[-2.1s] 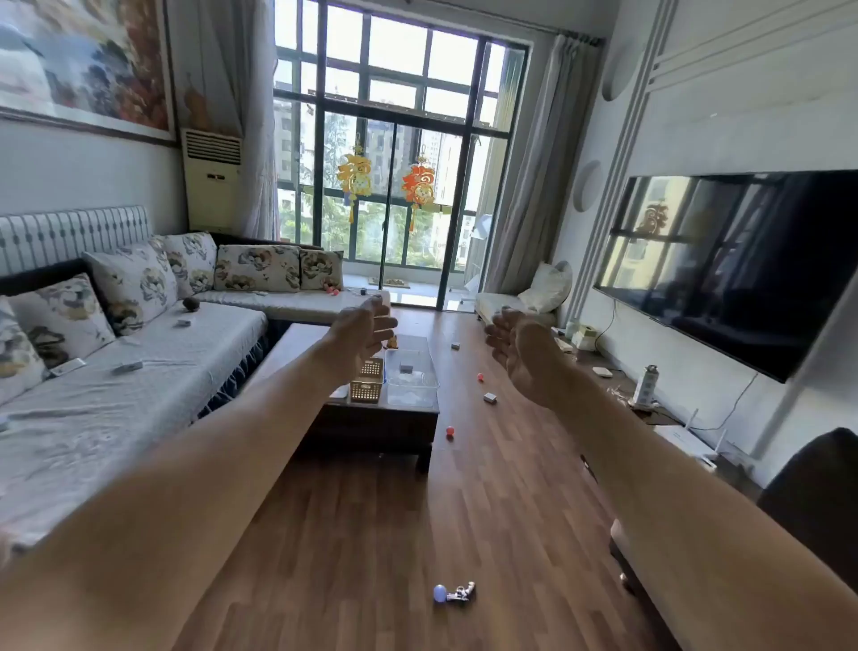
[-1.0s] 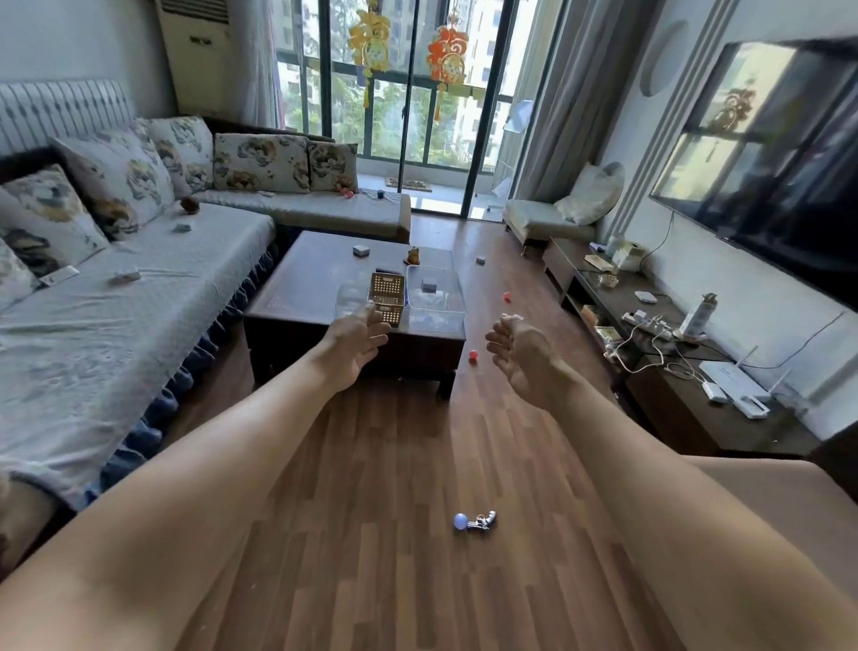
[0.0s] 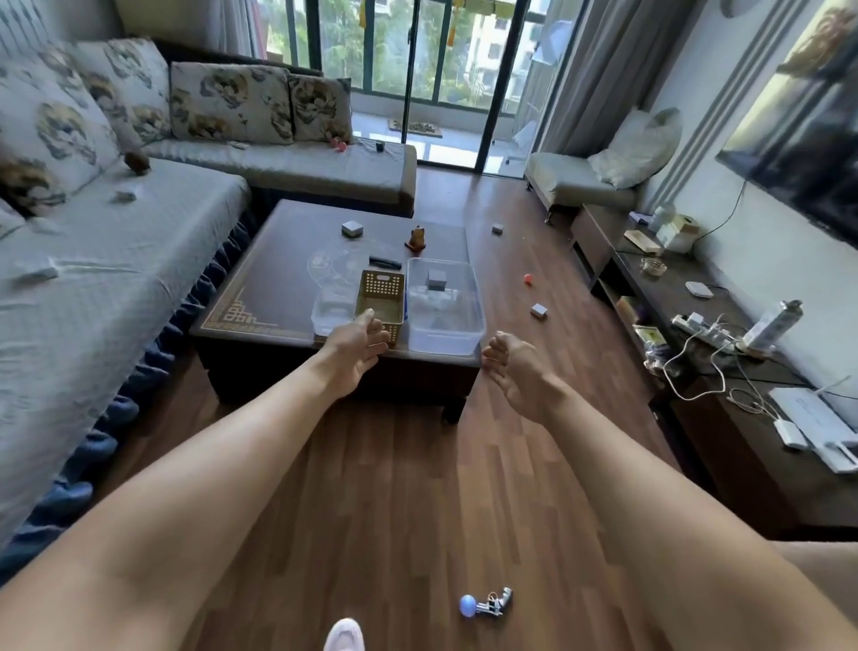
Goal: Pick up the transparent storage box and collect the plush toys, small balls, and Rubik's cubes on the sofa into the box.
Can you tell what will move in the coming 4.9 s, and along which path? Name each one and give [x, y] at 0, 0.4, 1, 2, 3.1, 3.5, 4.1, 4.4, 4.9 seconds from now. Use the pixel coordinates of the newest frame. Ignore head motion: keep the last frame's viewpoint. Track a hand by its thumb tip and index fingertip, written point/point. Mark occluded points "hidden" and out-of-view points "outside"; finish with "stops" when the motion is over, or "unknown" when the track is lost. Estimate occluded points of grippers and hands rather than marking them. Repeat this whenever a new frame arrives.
transparent storage box: [444, 306] [444, 306] [444, 306] [441, 302] [450, 308] [435, 271] [341, 260] [276, 284] [170, 351]
left hand: [371, 315]/[389, 329] [381, 274]/[394, 287] [419, 250]/[426, 263] [417, 286]/[423, 291] [433, 291]/[415, 295] [431, 268]/[416, 248] [359, 273]/[327, 251] [284, 306]/[241, 290] [145, 386]/[81, 376]
right hand: [494, 335]/[482, 339] [475, 296]/[467, 305] [498, 266]/[490, 280] [481, 288]/[474, 297] [508, 309]/[498, 306] [508, 270]/[502, 271] [422, 237]/[415, 230] [369, 255]/[352, 242] [268, 295]/[234, 284]

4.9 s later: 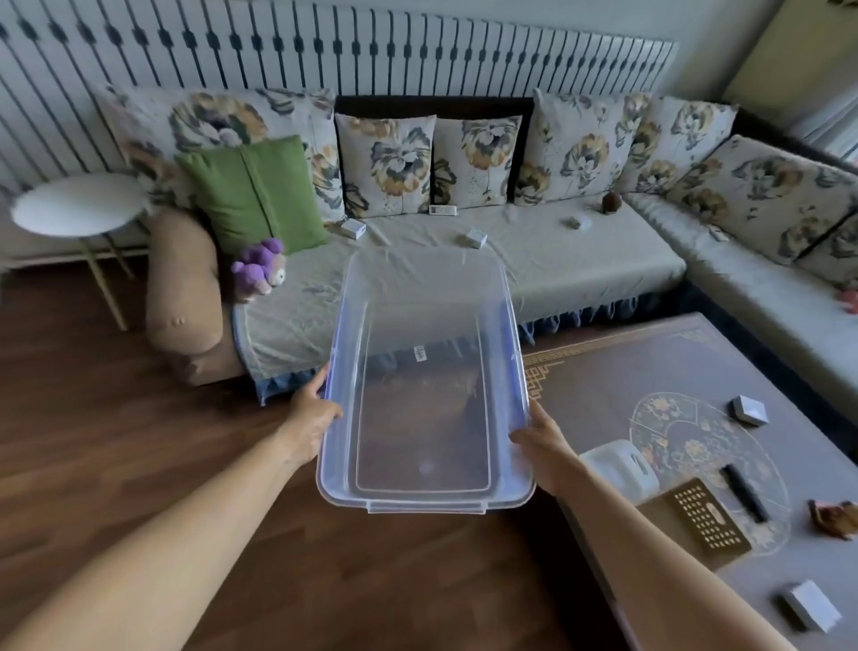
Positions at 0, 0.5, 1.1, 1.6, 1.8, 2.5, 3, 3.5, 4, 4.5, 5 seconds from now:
transparent storage box: [426, 380] [366, 310] [315, 265] [287, 248] [292, 253] [317, 255] [322, 279] [310, 272] [276, 242] [248, 222] [267, 219]
purple plush toy: [259, 268] [259, 268] [259, 268] [259, 268] [259, 268] [259, 268] [252, 263] [226, 235] [245, 187] [216, 186] [244, 195]
left hand: [342, 416]/[332, 364] [292, 347]/[278, 306] [254, 295]/[240, 268] [226, 268]/[219, 245] [231, 269]/[226, 248] [270, 269]/[267, 256] [262, 276]/[240, 265] [231, 250]/[216, 243] [236, 198]/[223, 188] [190, 184]/[173, 174] [208, 227]/[200, 208]
right hand: [512, 447]/[500, 401] [439, 335]/[433, 316] [380, 272]/[387, 255] [353, 257]/[356, 239] [354, 264]/[356, 246] [365, 265]/[367, 255] [361, 279]/[361, 269] [350, 273]/[352, 260] [323, 236]/[322, 220] [301, 216]/[296, 197] [323, 219]/[324, 203]

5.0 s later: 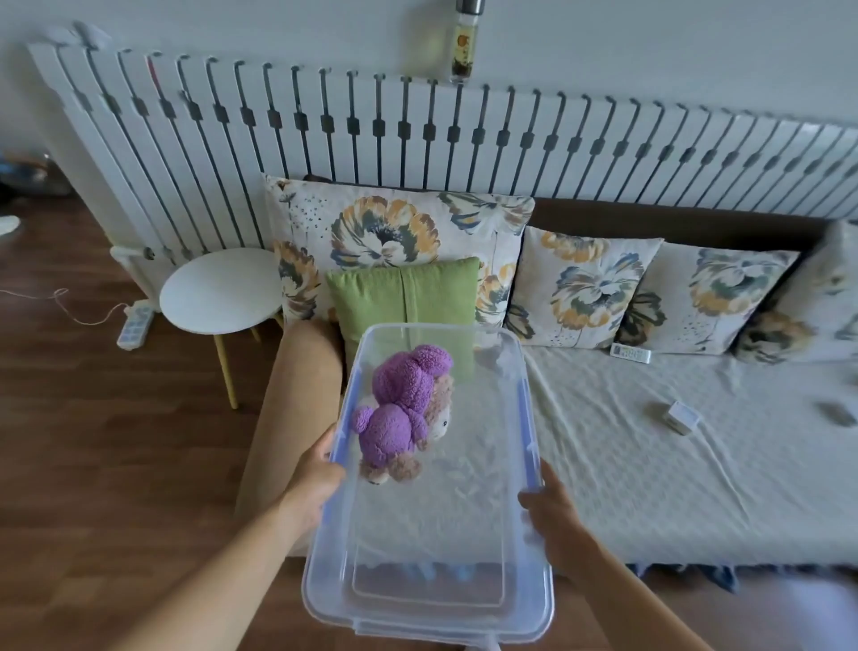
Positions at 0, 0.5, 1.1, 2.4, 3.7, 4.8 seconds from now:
transparent storage box: [432, 481] [552, 494] [716, 493] outside outside outside
purple plush toy: [402, 409] [514, 422] [668, 426] outside outside outside
left hand: [341, 475]/[338, 424] [460, 484]/[450, 430] [630, 474]/[607, 429] [843, 421]/[824, 388] outside outside
right hand: [521, 502]/[523, 454] [644, 514]/[644, 471] [809, 516]/[804, 482] outside outside outside

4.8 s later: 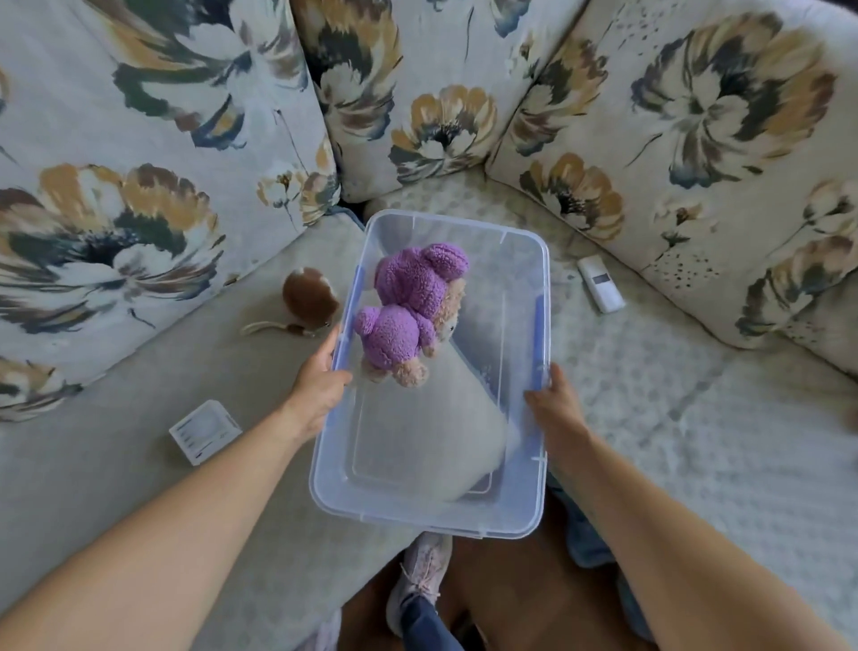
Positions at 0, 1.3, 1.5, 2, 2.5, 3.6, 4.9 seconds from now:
transparent storage box: [436, 376] [434, 365] [432, 369] [433, 364] [496, 387] outside outside
purple plush toy: [409, 311] [409, 305] [421, 326] [417, 303] [484, 308] outside outside
brown plush keychain: [310, 298] [324, 233] [444, 250] [480, 297] [567, 312] outside outside
left hand: [345, 378]/[336, 324] [329, 249]/[328, 236] [438, 273]/[445, 258] [387, 312]/[389, 272] [405, 356]/[409, 302] [802, 482]/[832, 406] outside
right hand: [530, 392]/[547, 358] [512, 371]/[518, 345] [507, 371]/[521, 343] [512, 381]/[518, 344] [595, 428]/[607, 383] outside outside

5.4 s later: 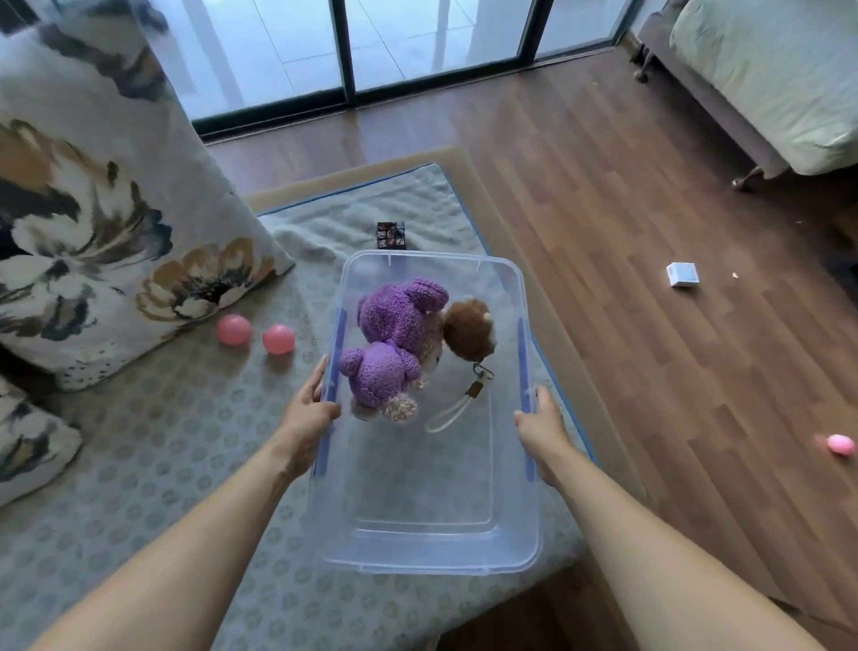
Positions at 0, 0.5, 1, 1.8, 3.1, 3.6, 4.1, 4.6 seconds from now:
transparent storage box: [429, 411] [423, 409] [424, 407] [427, 407] [418, 405] [532, 425] [721, 374] [834, 281]
purple plush toy: [394, 346] [389, 347] [391, 346] [391, 346] [387, 347] [498, 348] [672, 292] [791, 212]
brown plush keychain: [469, 329] [460, 331] [460, 332] [462, 332] [460, 333] [589, 339] [787, 280] outside
small pink ball: [279, 340] [279, 340] [284, 359] [445, 383] [442, 389] [535, 404] [723, 361] [834, 272]
small pink ball: [235, 330] [235, 330] [235, 330] [229, 329] [361, 477] [444, 527] [630, 475] [771, 396]
left hand: [335, 415]/[326, 356] [309, 346]/[300, 321] [288, 357]/[284, 342] [267, 329]/[270, 295] [326, 429]/[322, 369] [425, 442]/[416, 366] [605, 405]/[584, 320] [733, 321]/[705, 248]
right hand: [522, 409]/[530, 386] [511, 388]/[522, 373] [511, 389]/[521, 377] [511, 390]/[519, 378] [513, 437]/[517, 393] [643, 460]/[634, 422] [851, 409]/[835, 367] outside

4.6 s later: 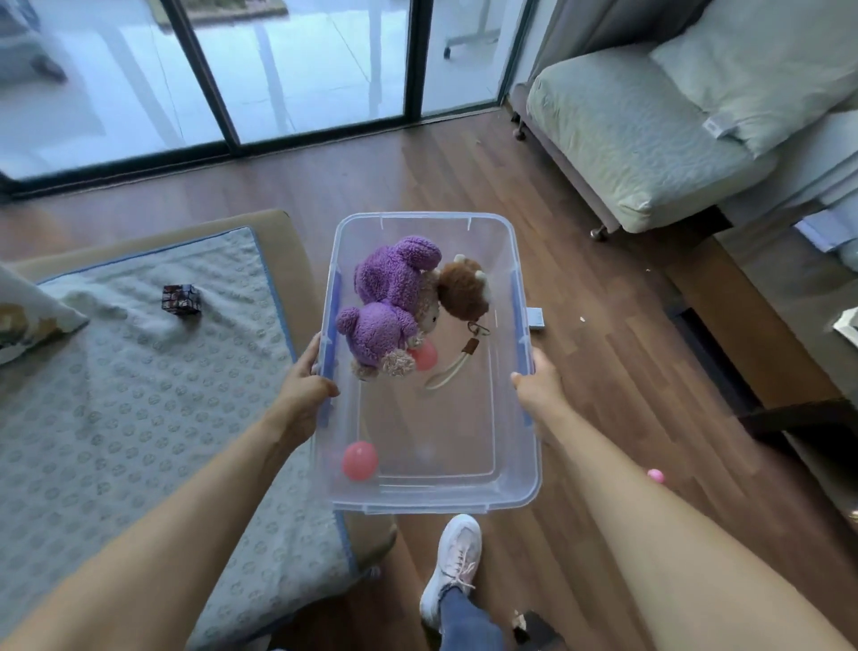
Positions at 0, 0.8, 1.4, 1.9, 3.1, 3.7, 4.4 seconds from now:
transparent storage box: [428, 362] [398, 268] [320, 228] [270, 232] [257, 242] [346, 213] [543, 224]
purple plush toy: [390, 306] [351, 232] [273, 204] [223, 215] [209, 209] [308, 178] [523, 176]
brown plush keychain: [463, 289] [403, 199] [313, 169] [259, 179] [255, 188] [354, 154] [573, 168]
small pink ball: [422, 356] [393, 262] [317, 224] [266, 230] [255, 238] [341, 205] [541, 212]
small pink ball: [359, 460] [391, 363] [302, 290] [252, 278] hidden [311, 248] [496, 240]
dark Rubik's cube: [181, 299] [181, 299] [181, 299] [185, 297] [282, 247] [364, 220] [545, 232]
left hand: [332, 397]/[328, 333] [337, 312]/[306, 281] [273, 273]/[235, 254] [185, 273]/[160, 264] [231, 229]/[206, 203] [290, 237]/[273, 208] [486, 224]/[482, 190]
right hand: [516, 373]/[512, 346] [468, 252]/[455, 232] [378, 204]/[364, 189] [320, 206]/[311, 195] [315, 226]/[305, 209] [405, 206]/[400, 188] [606, 230]/[606, 218]

